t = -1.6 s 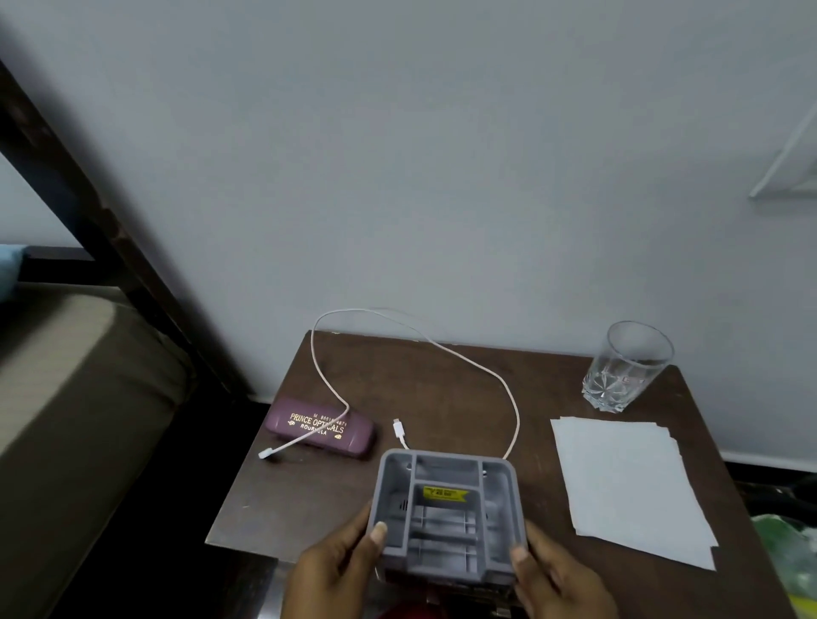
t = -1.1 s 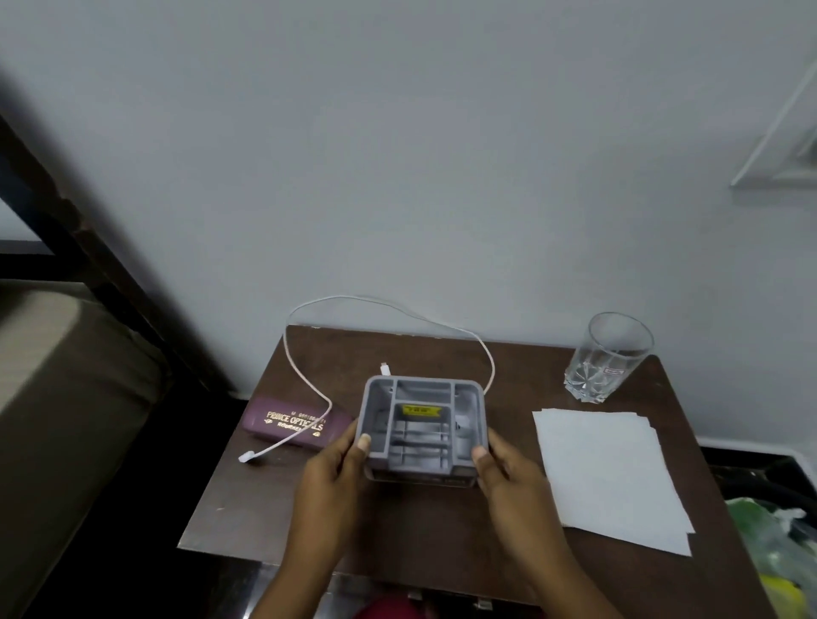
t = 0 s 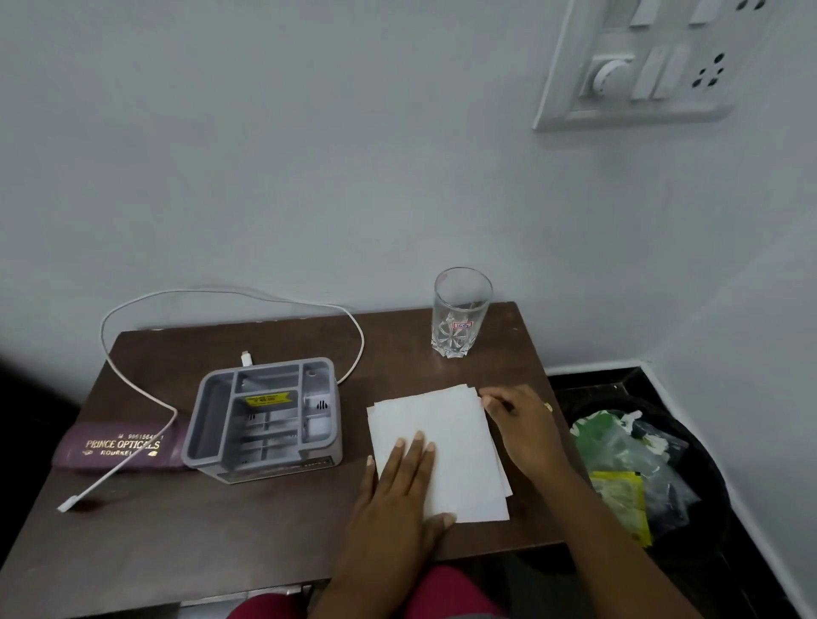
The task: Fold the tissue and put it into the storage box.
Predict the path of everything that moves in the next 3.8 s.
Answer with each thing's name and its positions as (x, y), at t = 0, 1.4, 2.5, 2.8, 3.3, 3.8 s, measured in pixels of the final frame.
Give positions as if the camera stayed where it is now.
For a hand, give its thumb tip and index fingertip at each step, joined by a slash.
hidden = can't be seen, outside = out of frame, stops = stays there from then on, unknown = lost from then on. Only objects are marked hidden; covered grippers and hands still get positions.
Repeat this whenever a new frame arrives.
white paper tissue: (438, 453) (447, 469) (457, 467) (449, 481) (450, 483) (452, 487)
left hand: (453, 526)/(426, 462) (426, 443)/(423, 408) (405, 450)/(401, 420) (393, 456)/(400, 428) (398, 446)/(407, 450) (386, 435)/(407, 430)
right hand: (485, 401)/(476, 398) (475, 438)/(474, 435) (490, 453)/(482, 428) (494, 493)/(471, 470) (493, 467)/(490, 456) (512, 484)/(482, 485)

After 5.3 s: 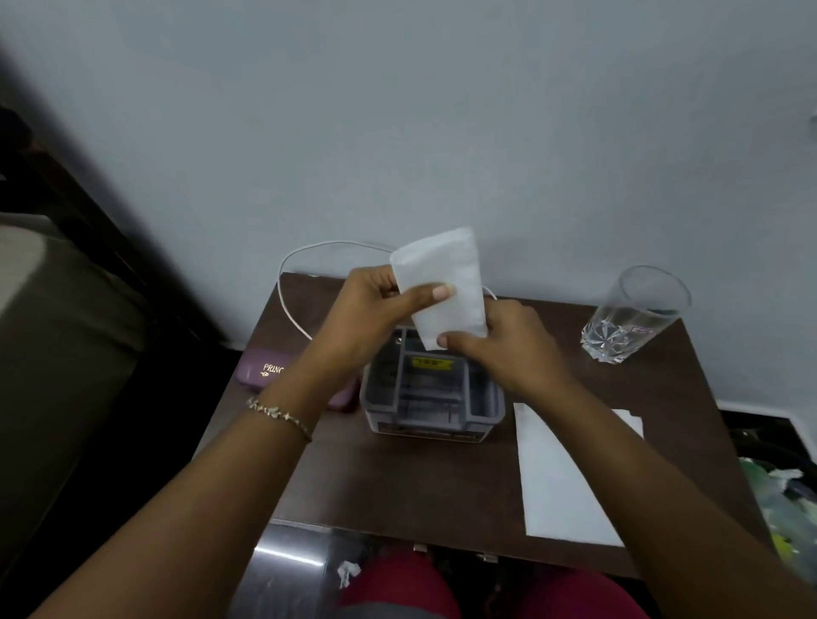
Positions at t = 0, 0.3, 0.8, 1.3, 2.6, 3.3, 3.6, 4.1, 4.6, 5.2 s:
white paper tissue: (440, 288) (432, 299) (433, 308) (435, 324) (441, 321) stops
white paper tissue: (568, 476) (568, 476) (568, 476) (568, 476) (568, 476) (590, 461) (612, 474) (631, 466) (623, 476) (631, 474)
left hand: (445, 290)/(450, 282) (431, 298)/(432, 290) (421, 308)/(421, 290) (426, 325)/(419, 313) (594, 492)/(623, 475) (634, 502)/(617, 430) (604, 439)/(606, 378) (610, 419)/(609, 413) (581, 449)/(577, 431) (612, 451)/(589, 391)
right hand: (439, 335)/(444, 313) (412, 340)/(433, 307) (422, 333)/(433, 314) (429, 332)/(437, 316) (652, 431)/(654, 413) (661, 433)/(655, 430) (706, 451)/(678, 445) (693, 474)/(676, 443) (681, 477)/(663, 457) (684, 466)/(680, 434)

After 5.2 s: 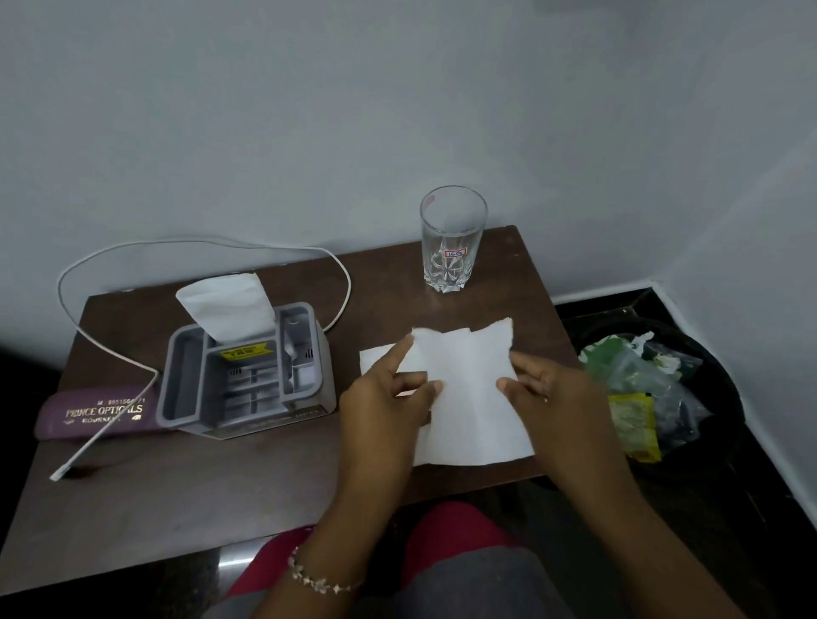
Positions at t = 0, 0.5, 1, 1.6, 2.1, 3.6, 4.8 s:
white paper tissue: (467, 396) (467, 374) (463, 368) (416, 388) (294, 396) (227, 341) (230, 340)
left hand: (437, 381)/(411, 330) (460, 379)/(413, 304) (470, 387)/(411, 309) (388, 353)/(404, 352) (253, 369)/(294, 370) (197, 319)/(180, 288) (218, 410)/(229, 395)
right hand: (503, 374)/(500, 343) (473, 376)/(455, 361) (470, 371)/(444, 408) (424, 355)/(400, 367) (265, 462)/(262, 433) (231, 354)/(254, 330) (436, 341)/(439, 344)

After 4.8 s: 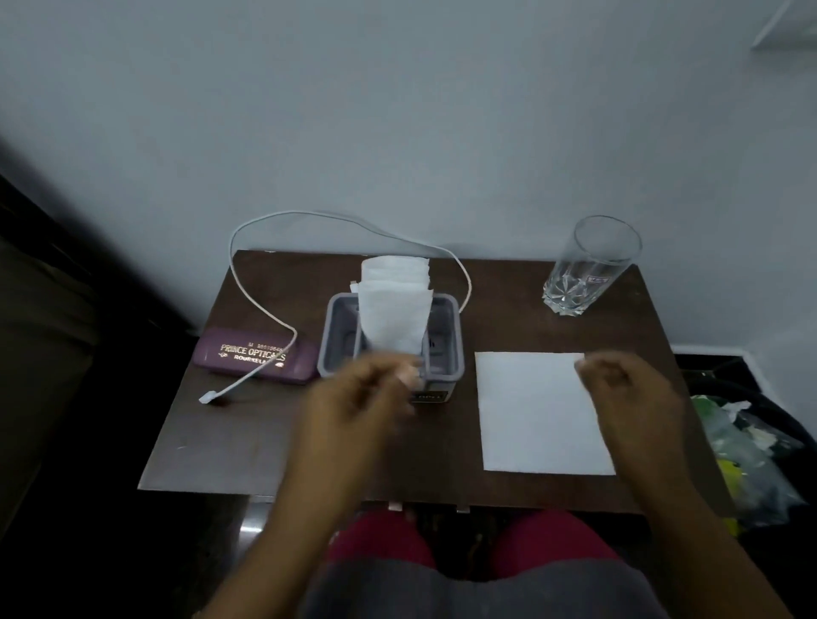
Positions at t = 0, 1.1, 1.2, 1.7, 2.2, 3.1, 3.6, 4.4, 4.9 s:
white paper tissue: (541, 412) (545, 421) (542, 416) (561, 390) (566, 390) (566, 382) (546, 408) (428, 379) (367, 303)
left hand: (410, 376)/(425, 365) (513, 403)/(512, 393) (508, 397)/(500, 371) (566, 401)/(548, 351) (568, 398)/(539, 336) (607, 392)/(547, 337) (541, 365)/(559, 373) (414, 336)/(435, 327) (341, 261)/(345, 233)
right hand: (579, 361)/(578, 364) (583, 415)/(582, 398) (579, 411)/(591, 383) (572, 400)/(573, 374) (566, 395)/(547, 401) (570, 384)/(548, 388) (552, 380)/(541, 393) (404, 433)/(405, 392) (374, 358)/(394, 340)

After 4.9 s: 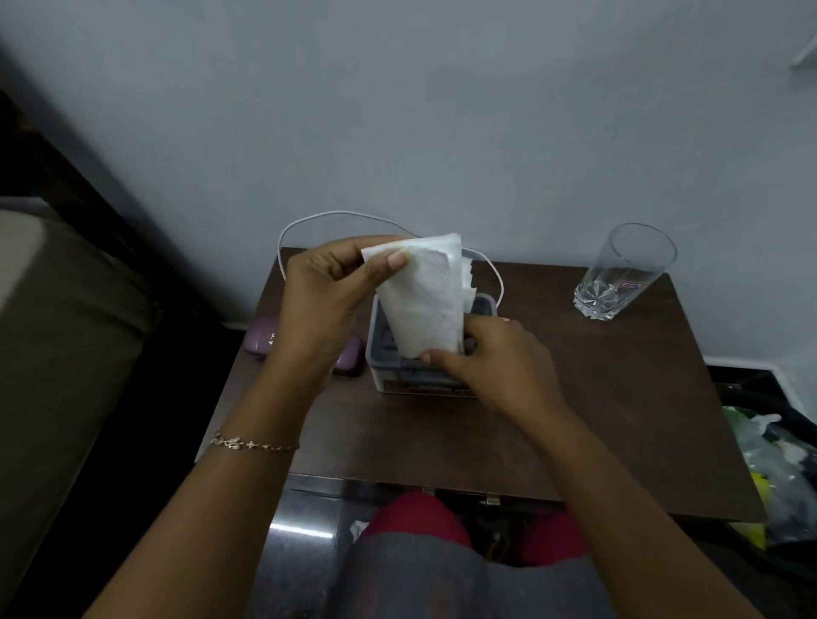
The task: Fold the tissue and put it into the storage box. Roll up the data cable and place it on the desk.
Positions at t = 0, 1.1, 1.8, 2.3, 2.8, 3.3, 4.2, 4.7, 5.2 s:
gray plastic storage box: (425, 355) (425, 355) (425, 355) (425, 355) (425, 355) (435, 279) (357, 259) (323, 268) (339, 271)
white paper tissue: (466, 271) (466, 271) (466, 271) (466, 271) (466, 271) (440, 188) (351, 179) (323, 192) (343, 196)
white paper tissue: (468, 300) (468, 300) (468, 300) (468, 300) (468, 300) (418, 214) (341, 198) (318, 209) (338, 214)
white paper tissue: (421, 296) (432, 327) (435, 330) (437, 337) (437, 338) (435, 270) (346, 243) (315, 250) (337, 252)
white data cable: (357, 213) (357, 213) (357, 213) (357, 213) (357, 213) (357, 213) (357, 213) (357, 213) (401, 242)
left hand: (403, 257)/(408, 231) (424, 288)/(429, 269) (422, 324)/(413, 286) (418, 337)/(407, 324) (397, 323)/(388, 299) (373, 264)/(368, 239) (303, 251)/(315, 236) (273, 255)/(282, 236) (284, 260)/(289, 244)
right hand: (422, 349)/(438, 334) (430, 354)/(449, 320) (431, 345)/(449, 302) (442, 333)/(456, 312) (464, 322)/(478, 302) (488, 271)/(469, 246) (406, 241)/(409, 255) (383, 253)/(374, 269) (441, 333)/(444, 335)

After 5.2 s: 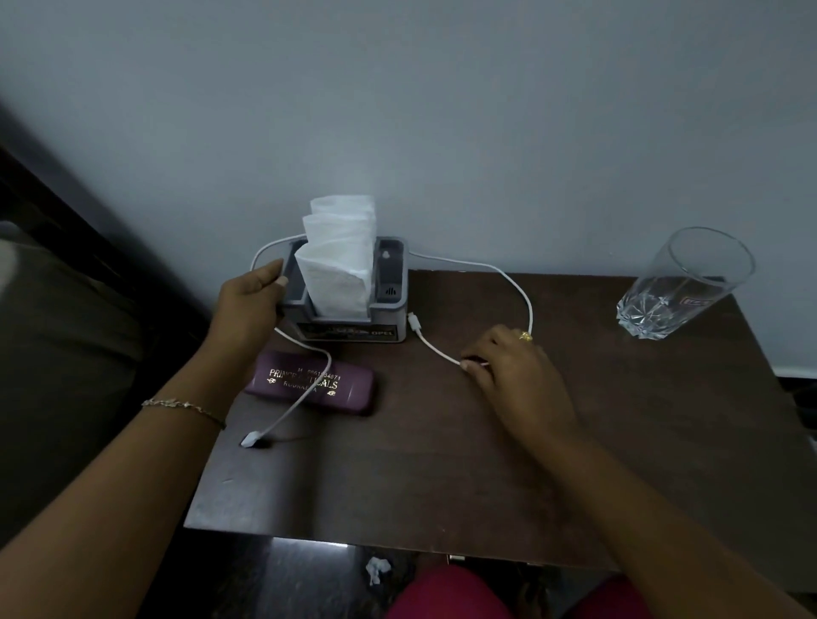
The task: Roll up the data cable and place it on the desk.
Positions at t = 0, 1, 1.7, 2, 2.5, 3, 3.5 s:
white data cable: (414, 254) (351, 130) (468, 132) (458, 221) (483, 277) (538, 252) (501, 261)
left hand: (283, 283)/(288, 263) (192, 173)/(205, 170) (464, 200)/(457, 180) (446, 303)/(437, 288) (554, 465)/(558, 405) (652, 482)/(651, 415) (653, 531)/(696, 556)
right hand: (466, 362)/(468, 363) (577, 185)/(566, 190) (694, 392)/(680, 380) (682, 523)/(631, 490) (689, 541)/(679, 462) (671, 611)/(650, 589) outside/(637, 519)

